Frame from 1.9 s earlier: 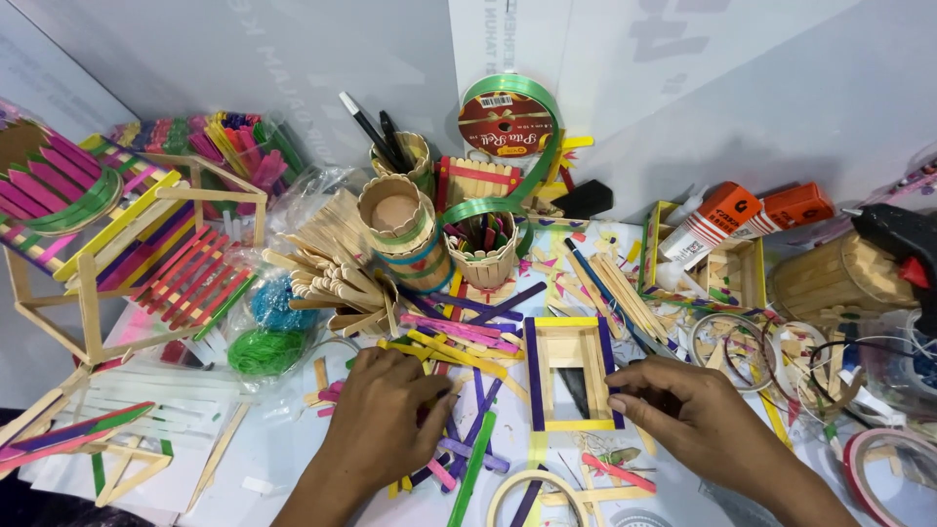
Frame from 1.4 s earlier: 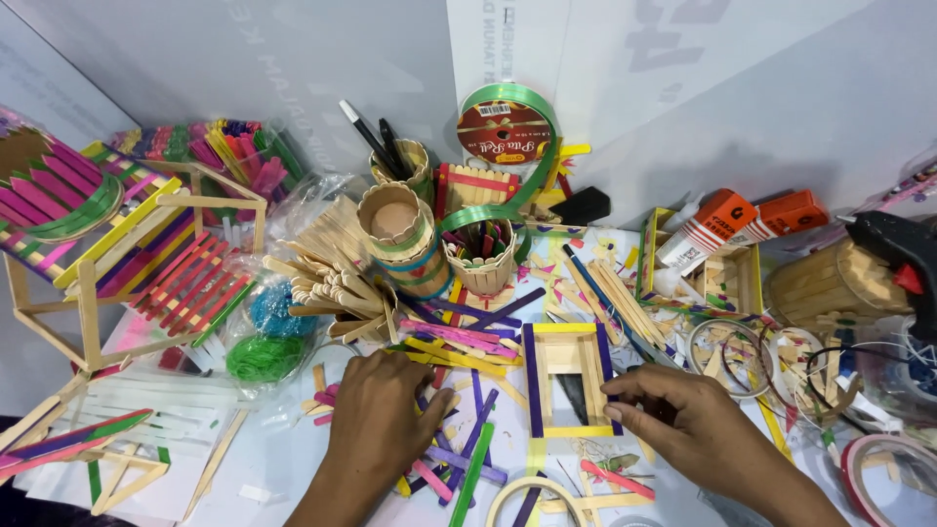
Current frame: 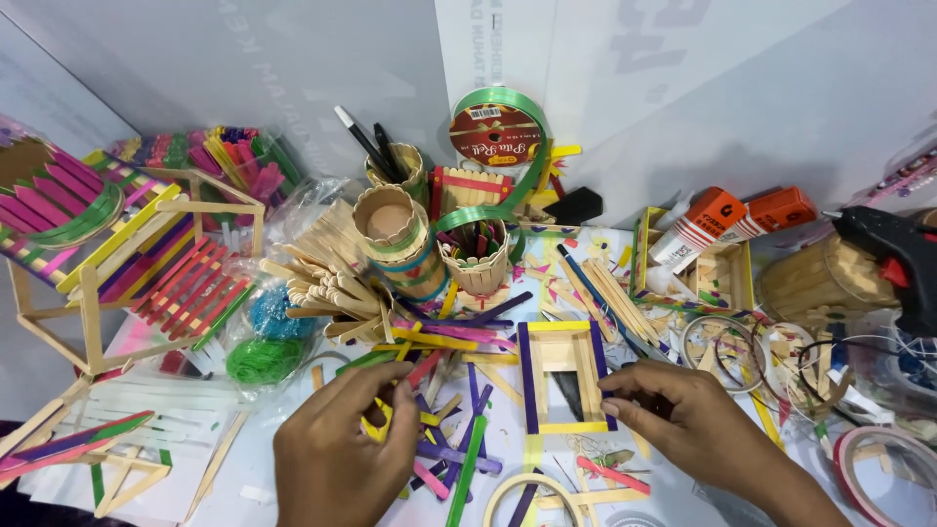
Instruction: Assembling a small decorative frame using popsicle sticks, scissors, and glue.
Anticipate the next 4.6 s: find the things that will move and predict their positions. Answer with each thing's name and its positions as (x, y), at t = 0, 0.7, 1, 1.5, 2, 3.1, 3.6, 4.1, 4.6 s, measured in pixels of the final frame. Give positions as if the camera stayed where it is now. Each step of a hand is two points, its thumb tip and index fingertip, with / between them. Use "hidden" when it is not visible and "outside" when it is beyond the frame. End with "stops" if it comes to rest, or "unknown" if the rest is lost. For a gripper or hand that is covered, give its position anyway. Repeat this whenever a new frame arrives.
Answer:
red popsicle stick: (422, 369) (569, 396) (580, 376) (609, 359) (606, 333) (570, 325) (577, 347) (591, 359) (587, 356)
left hand: (401, 385)/(410, 374) (493, 393)/(504, 364) (517, 354)/(531, 358) (552, 347)/(561, 367) (523, 316)/(531, 312) (538, 342)/(525, 318) (557, 343)/(550, 317) (582, 364)/(579, 373) (568, 357)/(552, 376)
right hand: (608, 407)/(594, 396) (626, 406)/(616, 369) (645, 391)/(629, 408) (680, 355)/(666, 373) (683, 335)/(674, 357) (620, 326)/(618, 341) (616, 342)/(610, 356) (611, 349)/(604, 369) (617, 345)/(618, 366)

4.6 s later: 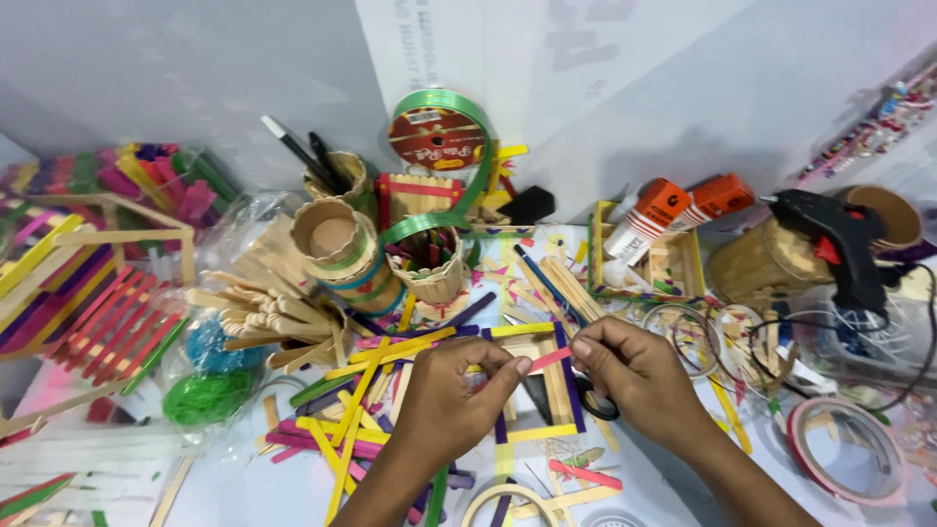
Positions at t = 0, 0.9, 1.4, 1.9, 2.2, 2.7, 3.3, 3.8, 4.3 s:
red popsicle stick: hidden hidden hidden (443, 195) (497, 227) (520, 318) (514, 342) (497, 343) (494, 343)
left hand: (527, 363)/(513, 384) (433, 343)/(438, 328) (468, 335)/(416, 261) (468, 334)/(421, 265) (455, 332)/(447, 298) (478, 344)/(475, 329) (504, 353)/(497, 341) (485, 345)/(478, 336) (483, 341)/(477, 329)
right hand: (576, 344)/(579, 365) (474, 278)/(466, 272) (438, 239)/(459, 254) (477, 148)/(482, 164) (569, 172)/(565, 194) (591, 304)/(585, 292) (550, 327)/(534, 335) (543, 353)/(515, 336) (537, 361)/(495, 345)

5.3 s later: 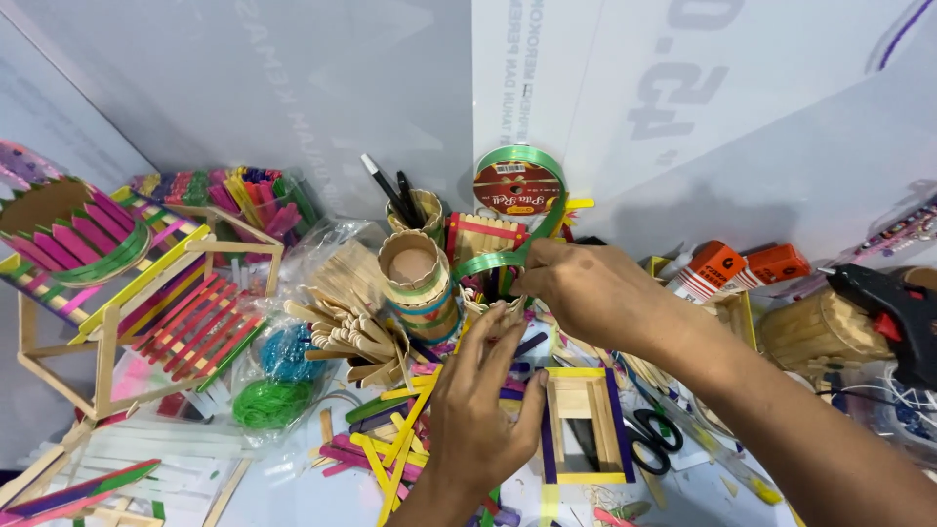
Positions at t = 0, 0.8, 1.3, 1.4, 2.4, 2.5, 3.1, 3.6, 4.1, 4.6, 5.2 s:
green popsicle stick: hidden hidden hidden hidden (558, 253) (565, 271) (573, 325) (507, 264) hidden hidden hidden
left hand: (538, 372)/(524, 321) (535, 371)/(525, 322) (537, 372)/(526, 323) (538, 371)/(527, 322) (524, 362)/(505, 321) (515, 360)/(505, 324) (539, 373)/(547, 368) (566, 391)/(566, 385) (541, 373)/(519, 315) (531, 371)/(515, 311) (531, 374)/(517, 307)
right hand: (545, 288)/(518, 294) (519, 273)/(491, 276) (524, 275)/(513, 290) (507, 272)/(520, 289) (611, 202)/(607, 224) (621, 216)/(611, 237) (614, 269)/(605, 286) (523, 239)/(516, 218) (514, 303)/(481, 284) (502, 283)/(483, 298) (505, 258)/(494, 264)

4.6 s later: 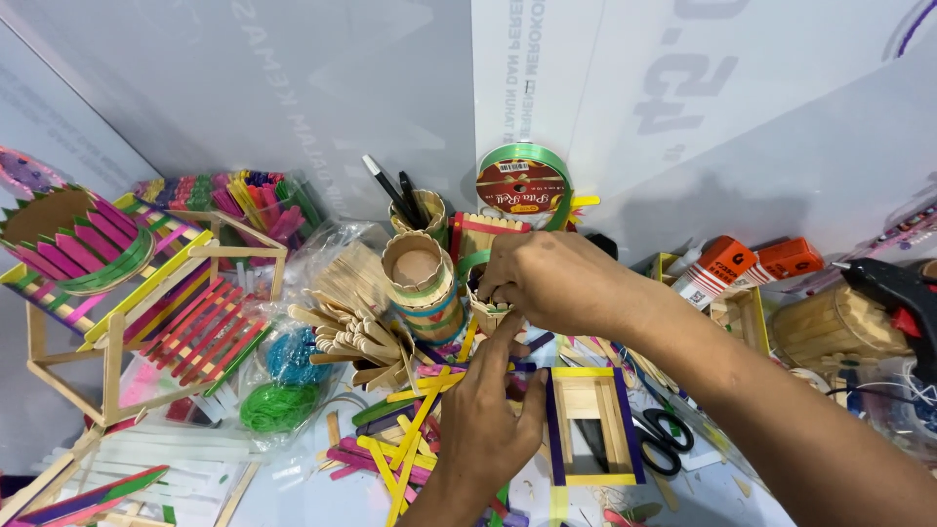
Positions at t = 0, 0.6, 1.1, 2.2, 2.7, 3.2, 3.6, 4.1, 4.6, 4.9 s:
yellow popsicle stick: hidden (498, 282) (557, 214) (612, 374) (624, 362) (624, 362) (627, 364) (636, 360) (650, 328) (628, 338)
left hand: (537, 373)/(520, 313) (538, 376)/(522, 309) (538, 369)/(526, 328) (565, 386)/(580, 396) (562, 386)/(565, 359) (569, 387)/(563, 363) (565, 386)/(560, 360) (559, 384)/(556, 361) (496, 391)/(506, 354) (501, 408)/(518, 372)
right hand: (506, 284)/(488, 299) (510, 259)/(499, 265) (627, 168)/(614, 171) (670, 347)/(663, 337) (673, 366)/(668, 337) (688, 362)/(685, 336) (679, 373)/(672, 347) (677, 373)/(665, 353) (677, 331)/(665, 322) (652, 339)/(641, 329)

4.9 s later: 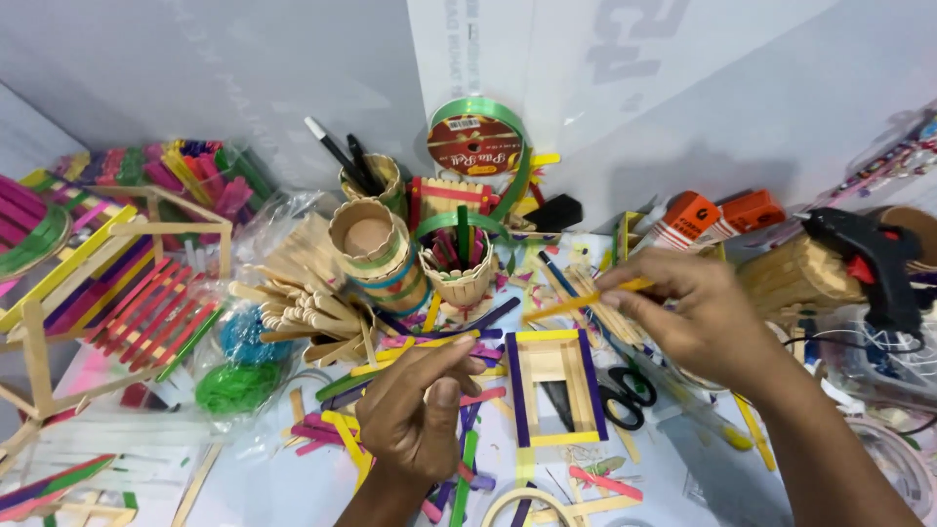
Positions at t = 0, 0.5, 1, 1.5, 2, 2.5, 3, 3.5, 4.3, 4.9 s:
purple popsicle stick: (492, 315) (492, 315) (492, 315) hidden hidden hidden (474, 318) (545, 366) (560, 336) (614, 270)
purple popsicle stick: hidden hidden hidden hidden hidden hidden hidden (472, 318) (463, 321) (489, 351)
left hand: (445, 379)/(465, 342) (437, 441)/(474, 382) (456, 468)/(513, 419) (413, 455)/(483, 409) (412, 450)/(477, 405) (419, 442)/(481, 403) (438, 419)/(477, 388) (499, 337)/(506, 337) (475, 331)/(472, 309) (482, 367)/(475, 342)
right hand: (610, 300)/(598, 291) (493, 358)/(459, 331) (473, 351)/(471, 349) (506, 341)/(484, 332) (496, 337)/(500, 343) (500, 338)/(504, 335) (518, 324)/(518, 324) (537, 367)/(542, 365) (580, 361)/(581, 366) (632, 300)/(624, 296)

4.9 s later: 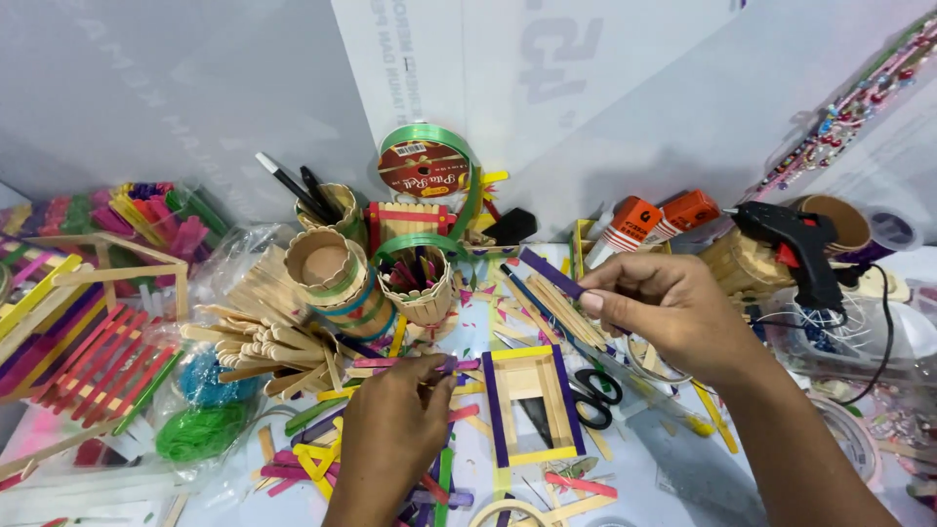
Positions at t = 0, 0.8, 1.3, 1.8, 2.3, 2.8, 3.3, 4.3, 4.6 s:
purple popsicle stick: (555, 275) (519, 369) (517, 347) (532, 332) (521, 344) (547, 303) (528, 304) (510, 305) (510, 305)
purple popsicle stick: (457, 366) hidden hidden hidden hidden hidden hidden (395, 390) (395, 390)
left hand: (451, 382)/(444, 359) (486, 369)/(490, 369) (459, 355)/(466, 360) (461, 355)/(472, 361) (467, 361)/(476, 366) (448, 353)/(452, 343) (447, 352)/(453, 338) (372, 396)/(404, 380) (346, 453)/(367, 448)
right hand: (581, 303)/(575, 300) (551, 368)/(544, 371) (568, 335)/(570, 338) (589, 321)/(588, 324) (575, 331)/(569, 333) (594, 301)/(584, 304) (592, 291)/(577, 277) (570, 471)/(557, 454) (577, 475)/(558, 458)

